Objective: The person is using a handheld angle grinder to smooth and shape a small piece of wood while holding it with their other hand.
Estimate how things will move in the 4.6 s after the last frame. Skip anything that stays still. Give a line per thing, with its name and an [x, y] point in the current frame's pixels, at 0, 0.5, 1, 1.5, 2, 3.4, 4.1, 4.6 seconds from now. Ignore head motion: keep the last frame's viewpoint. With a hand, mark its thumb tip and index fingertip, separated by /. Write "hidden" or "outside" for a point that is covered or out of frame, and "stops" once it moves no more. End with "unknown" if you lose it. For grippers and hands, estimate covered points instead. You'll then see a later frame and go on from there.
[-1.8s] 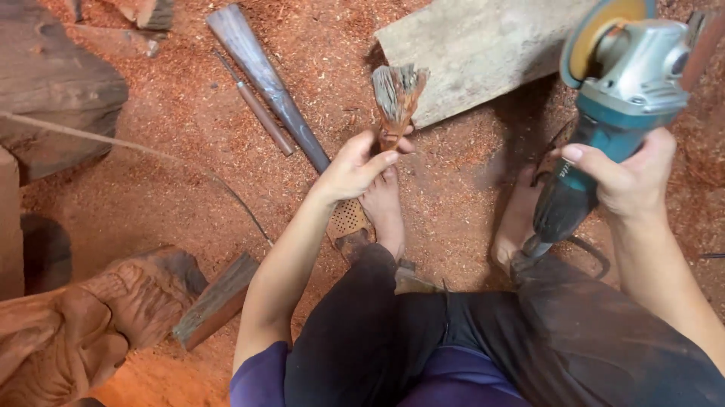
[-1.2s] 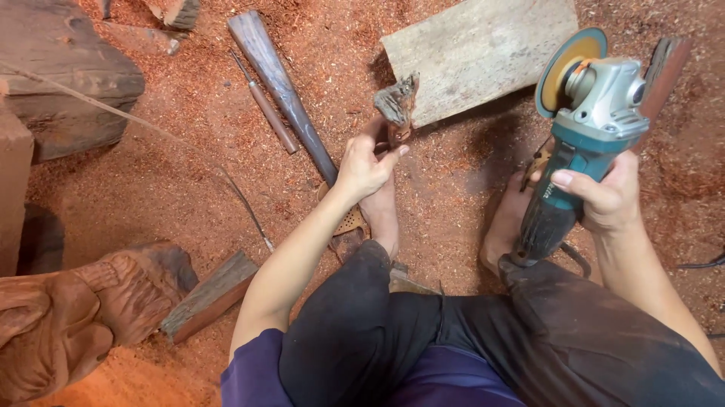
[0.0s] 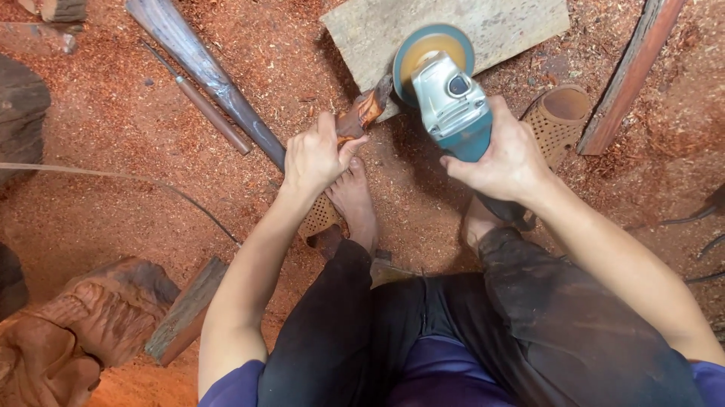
teal and silver angle grinder: [460, 119] [479, 123] [463, 122] [471, 116] [469, 117] [467, 115] [462, 111] [466, 109]
small reddish wood branch: [346, 124] [350, 124] [349, 123] [352, 121] [352, 121] [352, 121] [354, 121] [365, 125]
left hand: [366, 139]/[332, 129] [356, 133]/[344, 120] [358, 123]/[339, 126] [365, 123]/[329, 125] [366, 127]/[333, 126] [369, 125]/[325, 116] [368, 126]/[324, 121] [381, 137]/[334, 130]
right hand: [446, 161]/[473, 111] [451, 164]/[477, 114] [447, 164]/[468, 116] [460, 159]/[472, 104] [452, 163]/[469, 114] [460, 161]/[477, 114] [460, 159]/[483, 110] [463, 154]/[492, 105]

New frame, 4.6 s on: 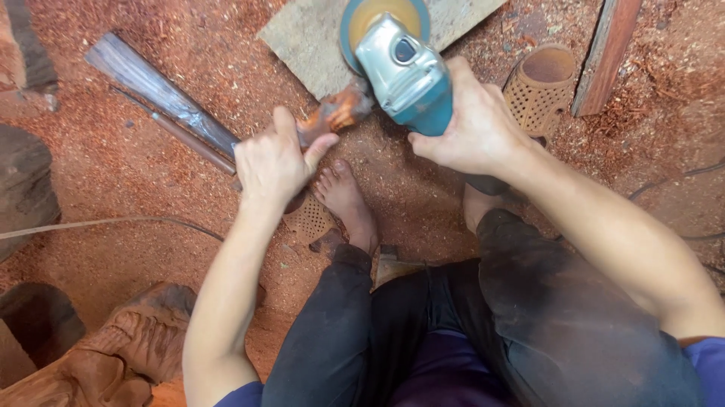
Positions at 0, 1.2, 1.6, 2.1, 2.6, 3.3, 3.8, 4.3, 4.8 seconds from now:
teal and silver angle grinder: [413, 86] [426, 110] [429, 103] [419, 101] [434, 95] [419, 103] [440, 96] [446, 103] [462, 126]
small reddish wood branch: [317, 122] [326, 128] [326, 128] [325, 130] [321, 130] [328, 122] [324, 126] [326, 134] [315, 149]
left hand: [334, 133]/[288, 133] [336, 142]/[318, 132] [326, 140]/[314, 127] [333, 139]/[318, 124] [327, 146]/[309, 96] [325, 154]/[307, 137] [324, 139]/[289, 106] [344, 147]/[308, 112] [320, 145]/[303, 138]
right hand: [419, 137]/[444, 74] [421, 160]/[439, 102] [423, 155]/[440, 95] [408, 152]/[416, 95] [426, 141]/[437, 70] [416, 142]/[432, 79] [435, 147]/[455, 85] [436, 161]/[444, 103] [469, 183]/[455, 126]

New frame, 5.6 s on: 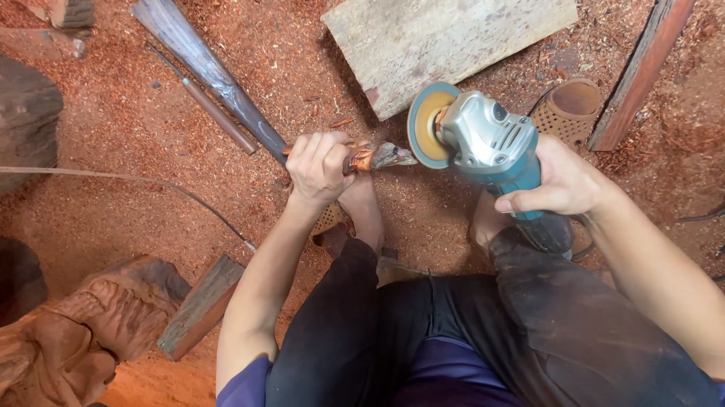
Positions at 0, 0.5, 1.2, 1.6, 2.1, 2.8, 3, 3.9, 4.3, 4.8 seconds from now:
teal and silver angle grinder: [502, 150] [492, 155] [483, 159] [497, 152] [567, 145] [581, 143] [564, 138] [450, 153] [453, 157] [473, 152]
small reddish wood branch: [349, 156] [340, 150] [335, 146] [361, 148] [358, 129] [347, 57] [359, 77] [377, 106] [387, 106] [392, 116]
left hand: [366, 141]/[345, 143] [353, 128]/[346, 122] [346, 137]/[340, 113] [363, 163]/[368, 124] [339, 125]/[370, 102] [323, 73]/[275, 47] [320, 108]/[305, 85] [330, 165]/[335, 144] [345, 169]/[346, 151] [356, 168]/[357, 161]
right hand: [512, 207]/[487, 160] [485, 202]/[491, 144] [486, 208]/[487, 138] [488, 204]/[493, 135] [529, 195]/[550, 139] [542, 194]/[569, 141] [527, 194]/[547, 139] [443, 202]/[460, 143] [446, 206]/[455, 152] [470, 204]/[492, 130]

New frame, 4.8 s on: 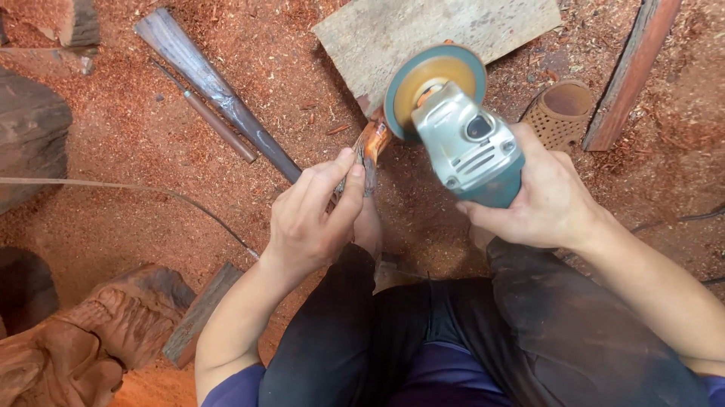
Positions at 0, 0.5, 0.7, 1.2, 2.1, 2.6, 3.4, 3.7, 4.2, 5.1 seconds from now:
teal and silver angle grinder: [472, 155] [480, 168] [494, 157] [477, 168] [501, 189] [499, 183] [495, 157] [450, 181] [451, 161] [494, 161]
small reddish wood branch: [389, 122] [401, 125] [408, 119] [398, 106] [430, 129] [432, 130] [408, 119] [388, 115] [381, 118] [374, 117]
left hand: [354, 173]/[355, 167] [368, 179]/[371, 174] [372, 181]/[381, 173] [372, 174]/[357, 153] [413, 201]/[413, 198] [406, 200]/[407, 208] [371, 200]/[359, 167] [347, 192]/[341, 168] [342, 190]/[333, 168] [331, 176]/[314, 150]
right hand: [471, 207]/[491, 133] [484, 223]/[509, 146] [492, 212]/[526, 141] [481, 222]/[507, 150] [506, 247]/[534, 171] [511, 250]/[529, 172] [497, 216]/[515, 148] [469, 238]/[476, 174] [462, 214]/[473, 152] [495, 215]/[489, 166]

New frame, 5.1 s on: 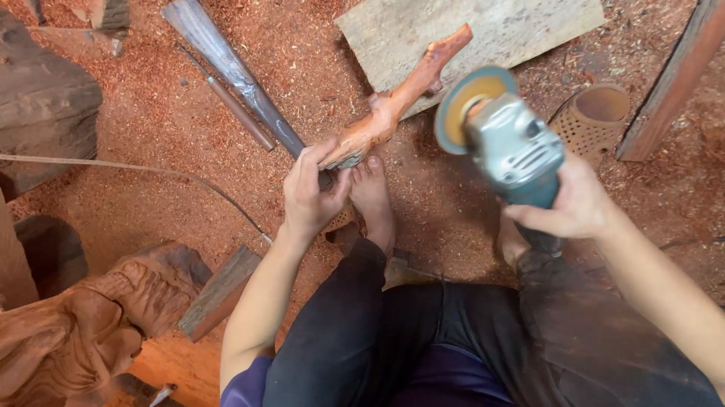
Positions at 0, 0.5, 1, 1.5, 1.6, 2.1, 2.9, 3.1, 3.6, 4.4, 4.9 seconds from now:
teal and silver angle grinder: [518, 156] [469, 167] [461, 166] [478, 170] [468, 182] [476, 151] [465, 157] [454, 176] [473, 145] [449, 145] [450, 136]
small reddish wood branch: [393, 106] [407, 114] [403, 111] [401, 116] [402, 116] [395, 117] [395, 110] [399, 113] [400, 116] [387, 114] [382, 115]
left hand: [347, 166]/[330, 138] [359, 175]/[362, 154] [376, 177]/[361, 159] [382, 182]/[361, 161] [388, 186]/[366, 167] [382, 189]/[372, 187] [378, 186]/[369, 197] [384, 190]/[372, 197] [381, 192]/[371, 189] [353, 174]/[356, 131] [354, 177]/[358, 135]
right hand: [515, 214]/[512, 161] [475, 217]/[483, 159] [477, 218]/[480, 163] [485, 224]/[489, 166] [484, 230]/[484, 171] [470, 207]/[480, 152] [467, 209]/[471, 152] [468, 220]/[470, 163] [477, 199]/[485, 144] [460, 200]/[469, 138] [458, 193]/[471, 130]

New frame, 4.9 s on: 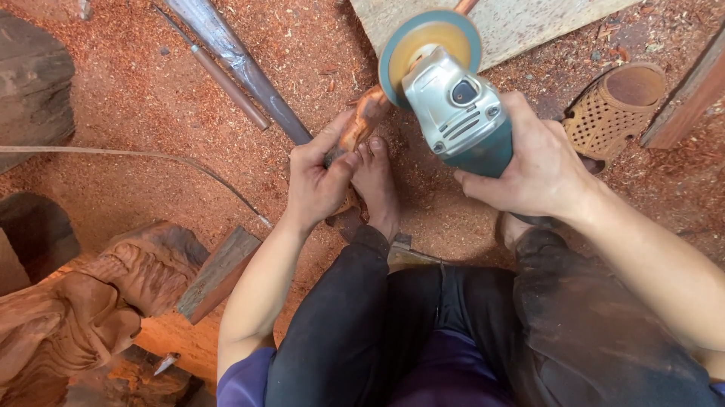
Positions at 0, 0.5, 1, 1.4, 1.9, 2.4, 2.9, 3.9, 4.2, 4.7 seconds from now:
teal and silver angle grinder: [459, 116] [542, 105] [462, 120] [468, 119] [470, 127] [481, 127] [545, 132] [480, 155] [530, 131] [516, 127]
small reddish wood branch: [385, 90] [384, 83] [393, 89] [395, 86] [398, 87] [402, 97] [418, 100] [416, 106] [412, 97] [393, 112]
left hand: [352, 160]/[357, 113] [324, 124]/[353, 106] [333, 138]/[344, 105] [343, 138]/[347, 98] [345, 146]/[347, 103] [359, 158]/[352, 106] [359, 153]/[342, 138] [354, 147]/[344, 154] [358, 152]/[331, 143] [321, 158]/[355, 126]
right hand: [464, 180]/[482, 110] [510, 180]/[518, 114] [464, 185]/[482, 112] [467, 184]/[489, 117] [467, 191]/[480, 117] [476, 187]/[498, 119] [526, 195]/[543, 137] [487, 211]/[496, 139] [512, 194]/[540, 113] [499, 188]/[535, 117]

